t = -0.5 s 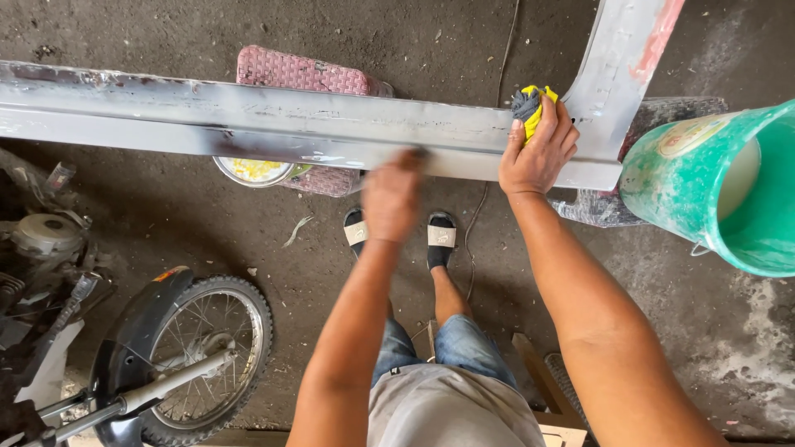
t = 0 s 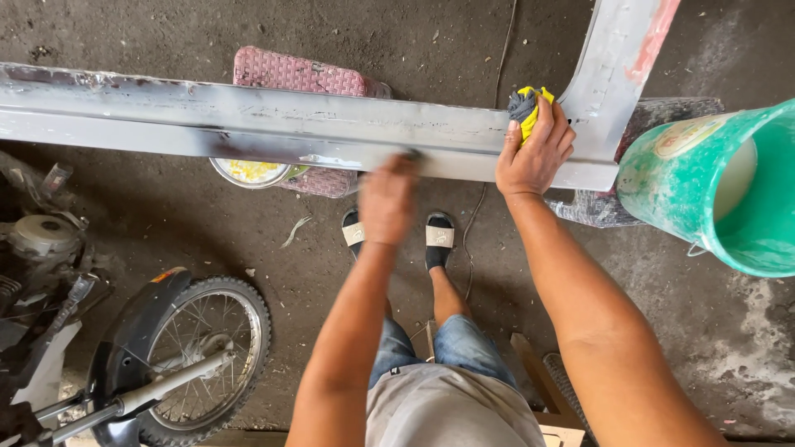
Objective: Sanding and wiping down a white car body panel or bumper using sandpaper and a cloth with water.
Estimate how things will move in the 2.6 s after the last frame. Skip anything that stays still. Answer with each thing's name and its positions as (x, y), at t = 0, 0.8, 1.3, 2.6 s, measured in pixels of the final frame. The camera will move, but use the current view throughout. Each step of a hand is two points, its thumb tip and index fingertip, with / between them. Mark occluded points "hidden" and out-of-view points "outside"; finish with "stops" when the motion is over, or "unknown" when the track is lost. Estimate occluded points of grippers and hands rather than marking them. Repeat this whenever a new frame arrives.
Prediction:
yellow and gray cloth: (527, 107) (528, 106) (528, 106) (530, 149)
small dark piece of sandpaper: (411, 158) (404, 141) (451, 156) (499, 158)
left hand: (404, 178)/(412, 165) (401, 166)/(403, 145) (435, 182)/(443, 168) (484, 168)/(483, 144)
right hand: (513, 124)/(543, 97) (514, 122)/(544, 96) (512, 122)/(543, 96) (532, 149)/(544, 135)

